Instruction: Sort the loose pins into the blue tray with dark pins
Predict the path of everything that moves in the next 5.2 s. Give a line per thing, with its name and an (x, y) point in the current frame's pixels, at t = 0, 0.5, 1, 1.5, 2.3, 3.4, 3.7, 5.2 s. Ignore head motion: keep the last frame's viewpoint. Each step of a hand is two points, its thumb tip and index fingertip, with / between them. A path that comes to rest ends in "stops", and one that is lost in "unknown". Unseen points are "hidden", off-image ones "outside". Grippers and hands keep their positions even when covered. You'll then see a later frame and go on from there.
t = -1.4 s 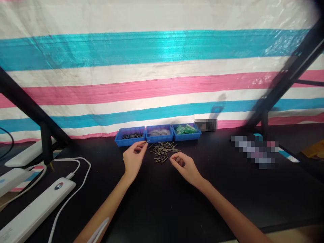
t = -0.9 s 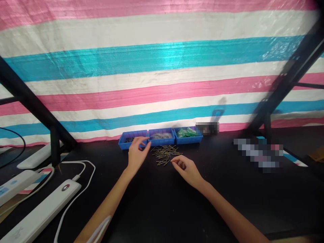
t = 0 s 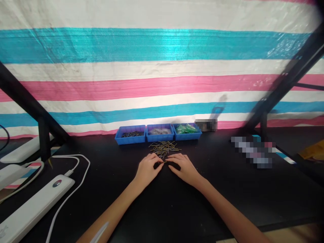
thin metal pin: (165, 161) (167, 163) (167, 163) (168, 163) (143, 137) hidden hidden hidden
left hand: (162, 163)/(163, 164) (166, 164)/(167, 163) (168, 164)/(167, 163) (168, 163)/(166, 163) (144, 138)/(141, 136) (163, 163)/(160, 165) (161, 162)/(159, 161) (167, 162)/(166, 162)
right hand: (171, 166)/(166, 161) (171, 165)/(170, 165) (168, 167)/(167, 167) (171, 162)/(169, 163) (169, 170)/(166, 170) (168, 169)/(169, 170) (168, 168)/(171, 168) (169, 166)/(168, 167)

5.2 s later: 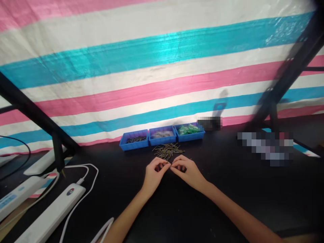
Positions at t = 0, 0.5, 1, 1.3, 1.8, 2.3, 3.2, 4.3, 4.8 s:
thin metal pin: (171, 165) (149, 142) hidden hidden hidden hidden hidden hidden hidden
thin metal pin: hidden hidden hidden (166, 161) (164, 161) (170, 162) (172, 166) (164, 158) hidden
left hand: (170, 165)/(169, 165) (149, 144)/(147, 143) (164, 165)/(166, 160) (162, 163)/(166, 163) (162, 162)/(162, 163) (167, 165)/(168, 164) (171, 169)/(171, 171) (162, 158)/(162, 158) (159, 157)/(159, 154)
right hand: (173, 169)/(172, 170) (177, 161)/(174, 157) (176, 169)/(172, 169) (177, 171)/(172, 171) (176, 172)/(172, 173) (175, 166)/(173, 160) (176, 166)/(171, 162) (175, 166)/(171, 162) (175, 169)/(170, 166)

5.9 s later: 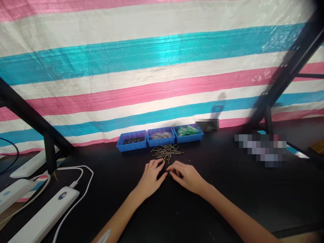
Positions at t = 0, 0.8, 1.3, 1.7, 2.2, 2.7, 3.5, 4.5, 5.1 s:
thin metal pin: hidden hidden (173, 158) (173, 160) (171, 163) (172, 169) (167, 172) (134, 137) hidden
left hand: (166, 173)/(168, 163) (166, 171)/(168, 158) (174, 179)/(176, 160) (174, 178)/(175, 164) (169, 171)/(168, 160) (170, 172)/(173, 166) (166, 168)/(166, 169) (135, 140)/(131, 136) (166, 166)/(169, 163)
right hand: (173, 173)/(168, 172) (175, 168)/(170, 167) (175, 162)/(172, 159) (176, 160)/(174, 158) (173, 164)/(170, 162) (171, 169)/(172, 177) (168, 177)/(168, 180) (174, 167)/(170, 167) (177, 167)/(172, 165)

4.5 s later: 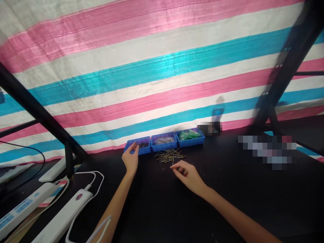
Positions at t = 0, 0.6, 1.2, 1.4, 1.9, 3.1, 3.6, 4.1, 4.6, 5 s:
left hand: (139, 146)/(136, 143) (168, 170)/(172, 167) (169, 171)/(173, 167) (169, 171)/(173, 168) (170, 169)/(172, 167) (171, 169)/(170, 169) (170, 168)/(170, 168) (173, 174)/(171, 173) (155, 152)/(150, 144) (175, 178)/(177, 171)
right hand: (175, 171)/(172, 171) (179, 170)/(174, 169) (176, 175)/(176, 162) (176, 174)/(175, 161) (175, 175)/(172, 163) (174, 171)/(172, 171) (175, 169)/(172, 169) (177, 169)/(174, 169) (178, 170)/(174, 166) (179, 171)/(175, 166)

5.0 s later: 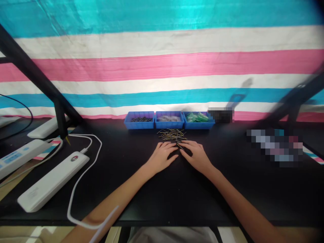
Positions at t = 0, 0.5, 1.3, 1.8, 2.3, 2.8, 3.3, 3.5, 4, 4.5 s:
thin metal pin: (179, 146) (178, 149) (177, 149) (179, 149) (156, 123) hidden hidden hidden hidden hidden
left hand: (178, 156)/(181, 150) (178, 154)/(179, 152) (179, 149)/(177, 150) (181, 154)/(181, 152) (158, 125)/(155, 122) (176, 149)/(179, 146) (179, 157)/(184, 158) (177, 155)/(182, 156) (176, 154)/(178, 152) (177, 151)/(177, 148)
right hand: (183, 150)/(179, 145) (181, 151)/(180, 150) (178, 152)/(178, 154) (180, 149)/(180, 151) (183, 148)/(180, 147) (189, 147)/(185, 144) (183, 152)/(177, 149) (180, 154)/(178, 153) stops

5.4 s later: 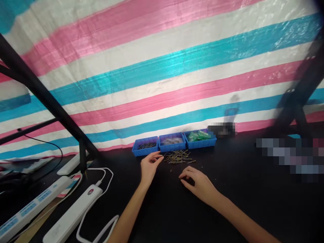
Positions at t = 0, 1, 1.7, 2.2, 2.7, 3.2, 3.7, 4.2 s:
thin metal pin: hidden hidden hidden (185, 172) (180, 170) (184, 171) (182, 168) (172, 162)
left hand: (163, 157)/(161, 152) (180, 169)/(183, 167) (190, 186)/(193, 183) (181, 179)/(185, 173) (179, 172)/(182, 170) (186, 176)/(186, 176) (180, 170)/(181, 169) (171, 162)/(172, 162)
right hand: (184, 180)/(181, 180) (192, 168)/(187, 160) (194, 167)/(190, 166) (193, 165)/(188, 163) (194, 162)/(188, 160) (185, 169)/(182, 167) (185, 171)/(183, 171) (186, 168)/(184, 171)

